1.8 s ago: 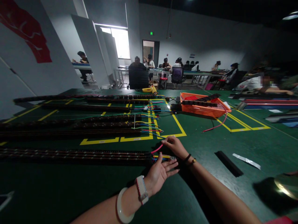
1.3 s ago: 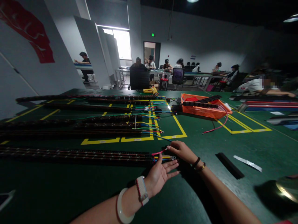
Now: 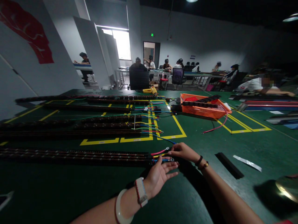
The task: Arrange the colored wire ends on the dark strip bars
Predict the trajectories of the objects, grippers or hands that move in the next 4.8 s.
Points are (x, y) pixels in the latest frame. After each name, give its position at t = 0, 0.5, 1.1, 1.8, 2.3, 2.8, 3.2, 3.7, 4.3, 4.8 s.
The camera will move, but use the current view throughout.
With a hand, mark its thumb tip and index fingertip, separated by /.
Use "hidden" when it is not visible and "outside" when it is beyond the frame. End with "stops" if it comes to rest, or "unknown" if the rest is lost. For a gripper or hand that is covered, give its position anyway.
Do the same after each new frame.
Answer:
left hand: (161, 155)/(171, 160) (161, 155)/(173, 162) (177, 169)/(183, 182) (181, 192)/(192, 202) outside (190, 215)/(205, 219) (193, 214)/(205, 218) (190, 214)/(201, 215) outside/(220, 217) outside
right hand: (169, 153)/(172, 156) (170, 159)/(174, 164) (172, 159)/(178, 166) unknown

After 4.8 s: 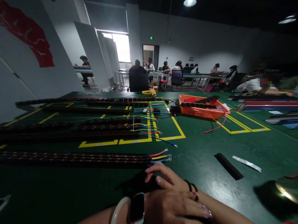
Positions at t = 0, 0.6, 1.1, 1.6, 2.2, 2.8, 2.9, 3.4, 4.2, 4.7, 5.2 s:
left hand: outside (185, 193)/(186, 197) (180, 176)/(182, 186) (177, 172)/(178, 175) (163, 156)/(167, 157) (161, 155)/(168, 156) (161, 155)/(167, 156) (162, 157)/(168, 157) stops
right hand: (158, 182)/(146, 173) (163, 153)/(164, 150) (161, 163)/(160, 152) (161, 161)/(162, 158) (162, 159)/(161, 157) (162, 161)/(159, 158) (163, 161)/(161, 156) (166, 158)/(168, 156) (163, 145)/(165, 148) (161, 143)/(163, 145) (167, 157)/(173, 161)

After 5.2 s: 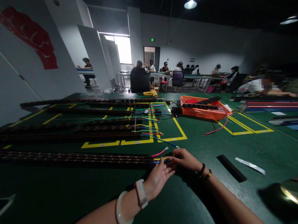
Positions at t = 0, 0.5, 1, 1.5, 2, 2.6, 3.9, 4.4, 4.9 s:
left hand: (163, 157)/(172, 159) (165, 158)/(171, 160) (164, 158)/(173, 162) (164, 158)/(173, 163) (172, 164)/(178, 173) (173, 166)/(178, 172) (173, 164)/(180, 173) (169, 159)/(182, 175) (166, 158)/(176, 162)
right hand: (169, 158)/(175, 162) (165, 150)/(169, 152) (171, 156)/(178, 161) (169, 159)/(174, 163) (170, 160)/(177, 165) (165, 162)/(165, 148) (163, 163)/(168, 162) (167, 163)/(168, 161) (167, 161)/(168, 161)

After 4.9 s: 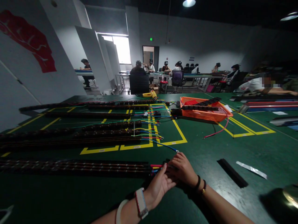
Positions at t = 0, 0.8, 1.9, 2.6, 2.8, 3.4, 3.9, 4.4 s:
left hand: (166, 164)/(176, 168) (161, 162)/(169, 166) (161, 162)/(170, 166) (162, 164)/(170, 166) (162, 164)/(170, 166) (162, 163)/(171, 164) (163, 165)/(173, 170) (163, 164)/(174, 170)
right hand: (168, 167)/(169, 167) (168, 169)/(164, 168) (169, 168)/(170, 167) (163, 151)/(166, 155) (162, 152)/(165, 156) (171, 165)/(176, 168) (168, 160)/(172, 163) (173, 166)/(179, 169)

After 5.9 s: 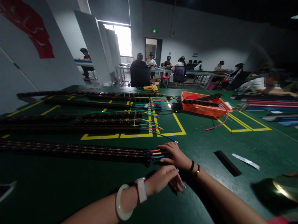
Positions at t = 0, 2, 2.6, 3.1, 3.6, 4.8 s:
long dark strip bar with red, yellow and blue wires: (78, 152) (73, 130) (72, 127) stops
segmented dark strip bar with long green wire: (74, 118) (74, 118) (74, 118) (72, 108) (50, 97) (8, 101)
left hand: (180, 169)/(181, 181) (64, 121)/(60, 120) (80, 133)/(73, 125) (58, 180)/(58, 159) (83, 111)/(104, 110) outside/(12, 97)
right hand: (161, 161)/(159, 148) (158, 133)/(158, 132) (152, 115)/(153, 113) (144, 112)/(146, 108) (136, 79)/(135, 80) (134, 133)/(133, 131)

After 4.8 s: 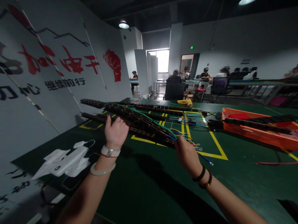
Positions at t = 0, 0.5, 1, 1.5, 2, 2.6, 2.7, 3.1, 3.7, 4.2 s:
segmented dark strip bar with long green wire: (122, 113) (119, 134) (120, 141) (122, 141) (124, 141) (127, 141) stops
left hand: (108, 114)/(122, 111) (116, 138)/(125, 134) (175, 188)/(182, 197) (191, 178)/(195, 186) (189, 171)/(192, 176) (184, 165)/(186, 164) (184, 164)/(185, 164) (184, 163)/(186, 164) (182, 163)/(187, 164) (183, 163)/(188, 166)
right hand: (174, 142)/(172, 140) (174, 153)/(171, 152) (179, 169)/(179, 163) (184, 171)/(184, 166) (184, 169)/(185, 167) (186, 169)/(184, 168) (185, 169)/(183, 168) (188, 173)/(183, 166) (203, 191)/(201, 189) (205, 175)/(206, 175)

